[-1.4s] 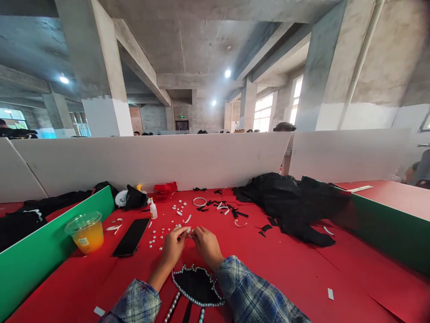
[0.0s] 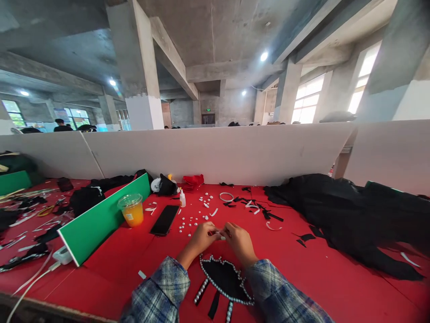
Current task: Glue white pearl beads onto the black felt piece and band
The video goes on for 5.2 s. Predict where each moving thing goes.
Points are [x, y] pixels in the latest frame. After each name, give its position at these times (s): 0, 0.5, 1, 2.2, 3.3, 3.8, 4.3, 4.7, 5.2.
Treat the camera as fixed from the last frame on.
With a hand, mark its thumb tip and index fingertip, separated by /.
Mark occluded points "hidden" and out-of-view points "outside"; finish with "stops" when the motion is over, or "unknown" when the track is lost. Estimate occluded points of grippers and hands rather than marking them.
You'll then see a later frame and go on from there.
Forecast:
thin white band strip: [220, 234] [217, 231] [221, 230] [219, 230] [231, 216] [232, 215] [232, 216] [229, 217] [224, 220]
left hand: [223, 234]/[223, 234] [216, 231]/[217, 233] [217, 230]/[219, 231] [210, 217]/[209, 217] [220, 223]/[218, 215] [221, 223]/[219, 213] [222, 225]/[219, 216] [224, 228]/[224, 221] [219, 226]/[222, 227]
right hand: [223, 230]/[223, 234] [221, 230]/[218, 235] [229, 229]/[224, 224] [223, 230]/[222, 232] [223, 223]/[227, 227] [224, 223]/[227, 228] [225, 223]/[228, 227] [226, 223]/[226, 226] [225, 224]/[223, 226]

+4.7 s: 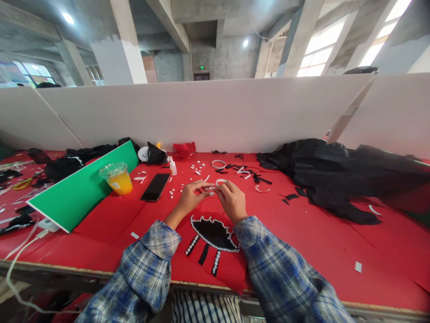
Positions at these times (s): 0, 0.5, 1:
thin white band strip: [219, 182] [214, 185] [204, 197]
left hand: [213, 192]/[214, 186] [209, 191]/[211, 191] [179, 182]/[180, 175]
right hand: [216, 187]/[215, 191] [215, 189]/[213, 191] [214, 195]/[209, 196]

